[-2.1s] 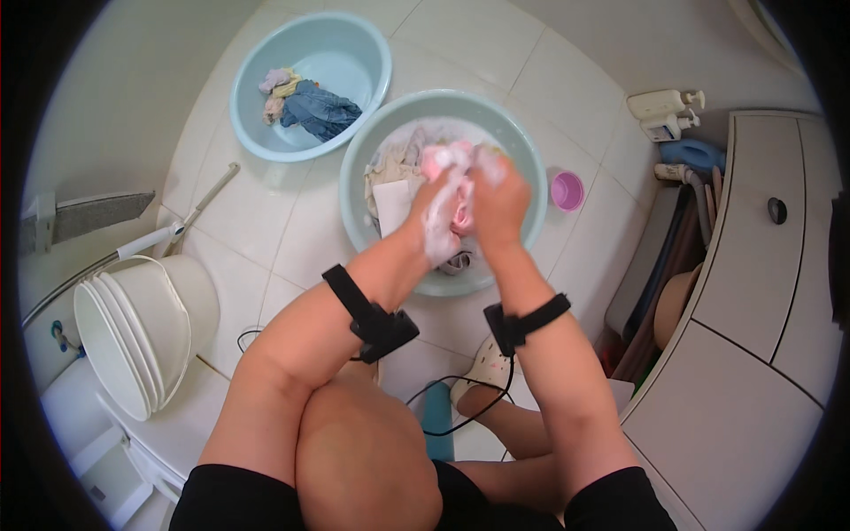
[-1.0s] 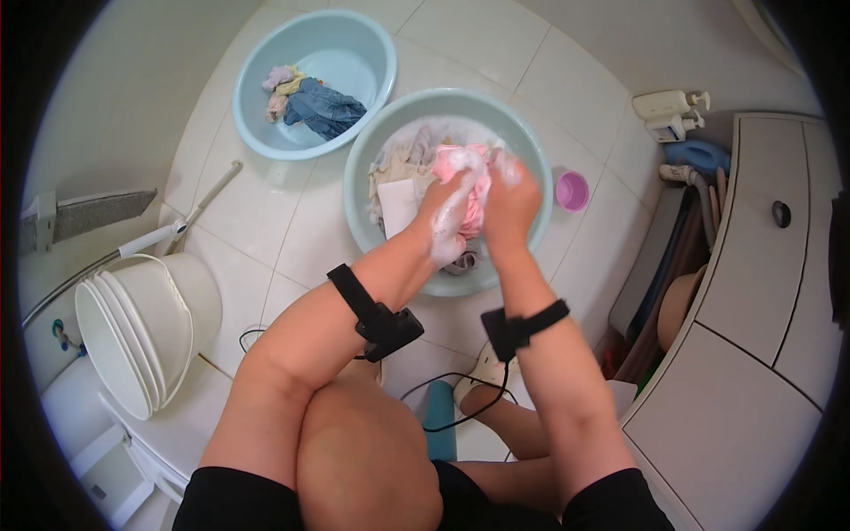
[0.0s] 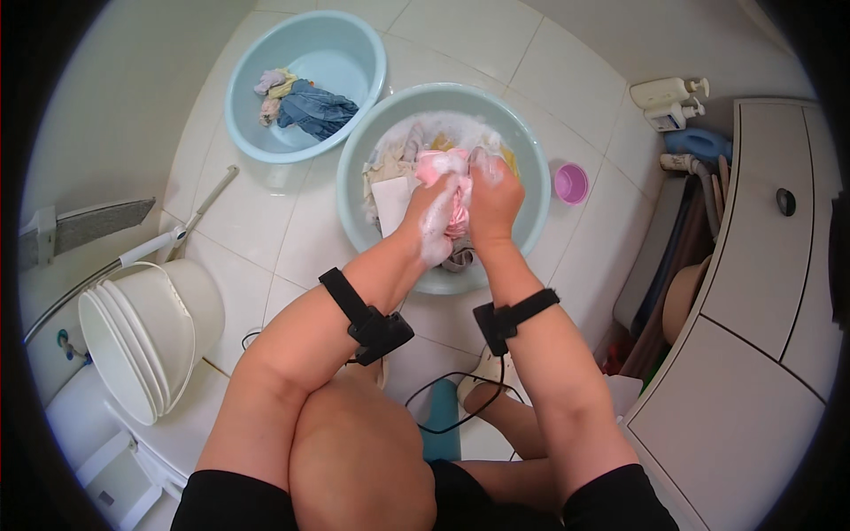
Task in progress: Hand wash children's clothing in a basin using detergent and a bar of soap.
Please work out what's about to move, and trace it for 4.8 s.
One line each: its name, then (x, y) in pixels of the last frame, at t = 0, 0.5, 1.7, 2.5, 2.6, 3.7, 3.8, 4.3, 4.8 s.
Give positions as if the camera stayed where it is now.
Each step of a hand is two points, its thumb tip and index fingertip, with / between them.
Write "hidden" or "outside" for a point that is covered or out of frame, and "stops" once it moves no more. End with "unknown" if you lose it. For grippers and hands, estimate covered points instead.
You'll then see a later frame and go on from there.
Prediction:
pink Hello Kitty shirt: (449, 183) (426, 161) (449, 174) (428, 156) (433, 154) (461, 179) (456, 170) (462, 169) (469, 164)
left hand: (452, 166)/(461, 164) (440, 153)/(447, 162) (450, 151)/(461, 153) (435, 153)/(447, 146) (441, 155)/(454, 149) (457, 155)/(472, 152) (445, 139)/(463, 134) (458, 180)/(457, 151) (408, 155)/(415, 119)
right hand: (455, 169)/(460, 177) (433, 191)/(431, 199) (462, 158)/(462, 171) (434, 184)/(435, 198) (442, 178)/(443, 191) (484, 164)/(484, 166) (487, 178)/(484, 176) (513, 178)/(503, 166) (564, 160)/(550, 147)

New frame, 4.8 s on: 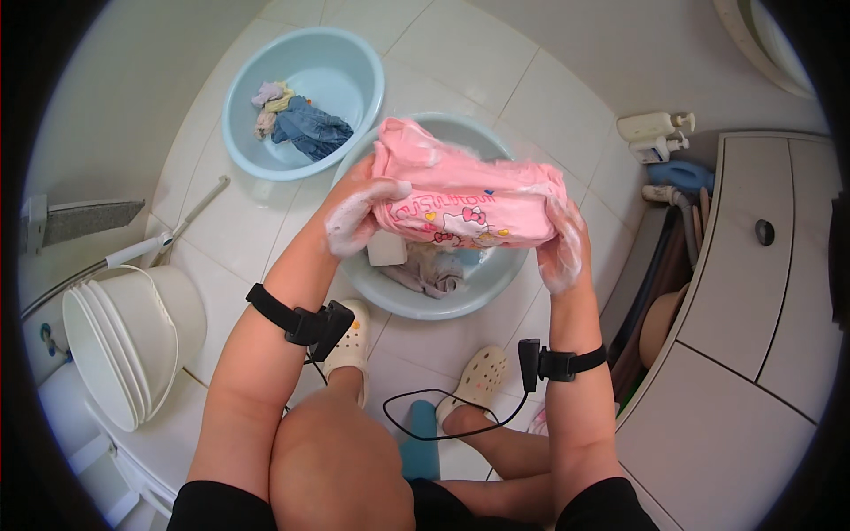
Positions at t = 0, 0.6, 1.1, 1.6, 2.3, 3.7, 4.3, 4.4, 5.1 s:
pink Hello Kitty shirt: (465, 196) (468, 212) (466, 195) (445, 196) (458, 227) (457, 225) (431, 223) stops
left hand: (408, 186)/(416, 148) (417, 179)/(443, 173) (395, 156)/(418, 159) (394, 176)/(395, 157) (430, 232)/(427, 189) (434, 222)/(442, 190) (429, 190)/(439, 208) (434, 193)/(442, 210) (443, 202)/(449, 224)
right hand: (555, 197)/(542, 183) (551, 197)/(529, 175) (555, 208)/(566, 170) (515, 236)/(510, 202) (511, 194)/(500, 185) (498, 224)/(495, 204) (446, 202)/(447, 222) (445, 204)/(447, 223) (437, 221)/(438, 230)

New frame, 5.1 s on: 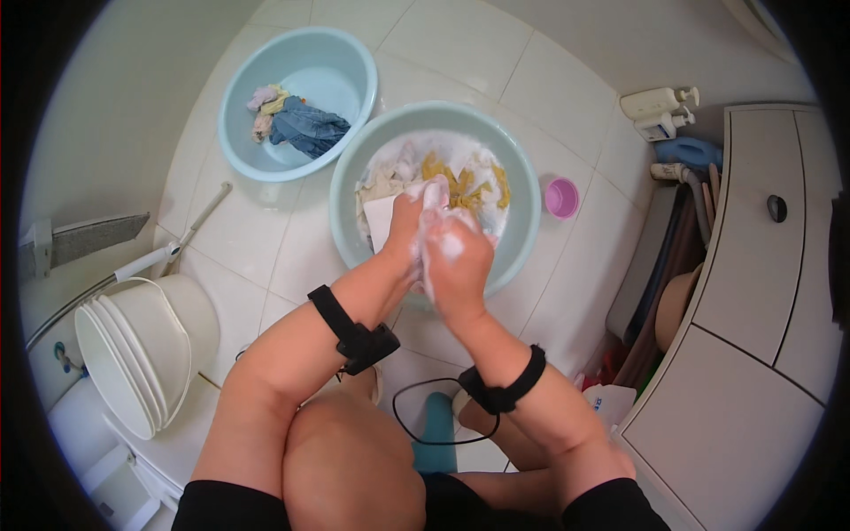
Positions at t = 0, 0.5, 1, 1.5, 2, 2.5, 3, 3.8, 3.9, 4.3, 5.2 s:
pink Hello Kitty shirt: (434, 210) (489, 188) (597, 175) (527, 139) (586, 194) (563, 128) (592, 231) (554, 250) (574, 251) (571, 256) (579, 215)
left hand: (446, 188)/(454, 210) (504, 126)/(499, 153) (638, 117)/(614, 143) (598, 74)/(586, 115) (623, 91)/(611, 104) (609, 102)/(585, 105) (639, 134)/(620, 134) (645, 151)/(621, 175) (653, 150)/(636, 179) (655, 152)/(639, 177) (613, 100)/(627, 144)
right hand: (440, 209)/(443, 217) (524, 110)/(512, 136) (649, 127)/(617, 133) (611, 125)/(576, 125) (664, 85)/(630, 103) (645, 127)/(600, 142) (680, 128)/(638, 139) (683, 184)/(628, 188) (696, 175)/(654, 176) (666, 170)/(636, 174) (698, 165)/(665, 176)

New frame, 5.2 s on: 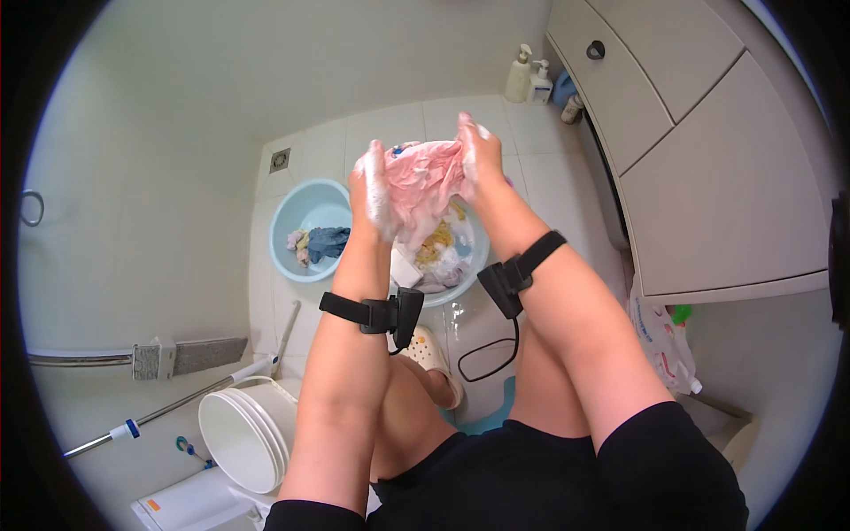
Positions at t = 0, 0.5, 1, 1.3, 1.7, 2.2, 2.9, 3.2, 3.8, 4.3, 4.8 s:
pink Hello Kitty shirt: (421, 182) (402, 176) (421, 165) (423, 173) (392, 178) (390, 177) (394, 177) (401, 185) (418, 155) (427, 175) (410, 171)
left hand: (382, 144)/(409, 146) (360, 143)/(392, 133) (411, 169)/(406, 151) (390, 153)/(406, 152) (356, 145)/(389, 130) (354, 145)/(392, 137) (358, 141)/(395, 138) (344, 150)/(390, 142) (350, 177)/(356, 167) (384, 170)/(389, 177) (362, 148)/(420, 131)
right hand: (459, 114)/(453, 134) (418, 152)/(413, 160) (429, 147)/(422, 131) (432, 147)/(423, 130) (435, 143)/(433, 145) (428, 132)/(412, 137) (417, 145)/(401, 150) (411, 147)/(400, 145) (470, 112)/(469, 104) (434, 131)/(420, 105) (427, 181)/(417, 150)

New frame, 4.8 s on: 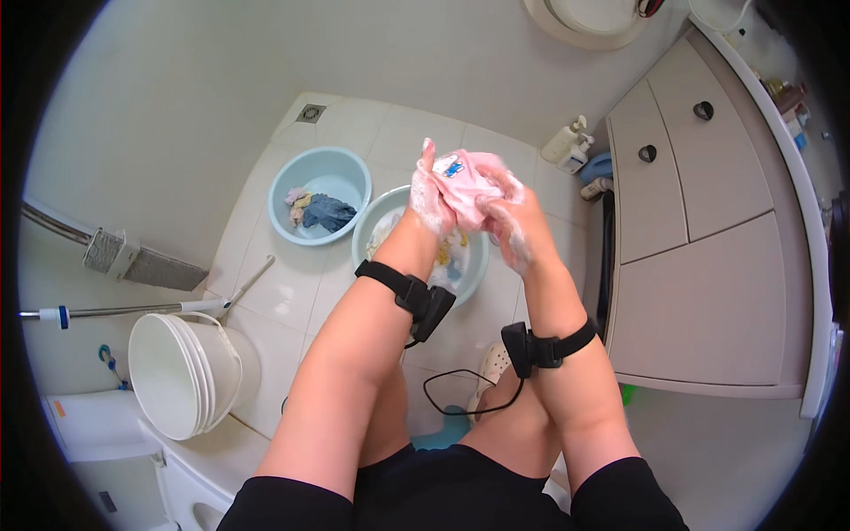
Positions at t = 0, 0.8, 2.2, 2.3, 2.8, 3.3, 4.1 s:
pink Hello Kitty shirt: (464, 186) (463, 193) (427, 190) (429, 198) (414, 198) (434, 202) (438, 195)
left hand: (428, 144)/(484, 155) (425, 143)/(447, 140) (480, 169)/(481, 178) (475, 165)/(477, 175) (483, 180)/(481, 183) (477, 184)/(476, 184) (475, 174)/(477, 181)
right hand: (481, 202)/(479, 171) (464, 164)/(466, 160) (489, 160)/(485, 170) (483, 164)/(478, 175) (486, 167)/(482, 178) (482, 175)/(474, 188) (477, 179)/(478, 187)

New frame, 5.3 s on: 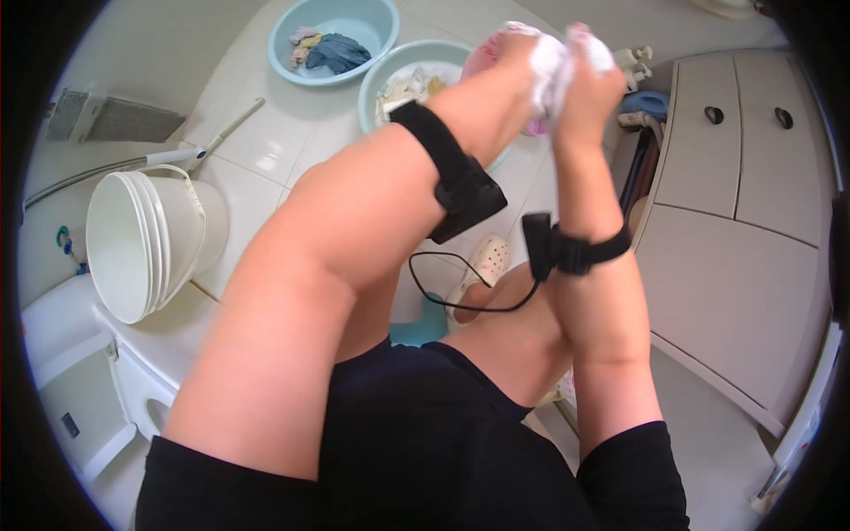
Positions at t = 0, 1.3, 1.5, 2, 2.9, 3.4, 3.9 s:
pink Hello Kitty shirt: (502, 50) (487, 24) (503, 41) (494, 22) (511, 43) (510, 38) (519, 40)
left hand: (552, 41)/(557, 44) (538, 23)/(542, 34) (550, 25)/(556, 35) (543, 31)/(537, 33) (563, 43)/(562, 59) (548, 40)/(544, 45) (559, 40)/(563, 51)
right hand: (577, 32)/(562, 51) (563, 21)/(545, 43) (571, 26)/(561, 43) (542, 29)/(534, 38) (573, 32)/(569, 41) (547, 27)/(545, 33) (583, 38)/(567, 47)

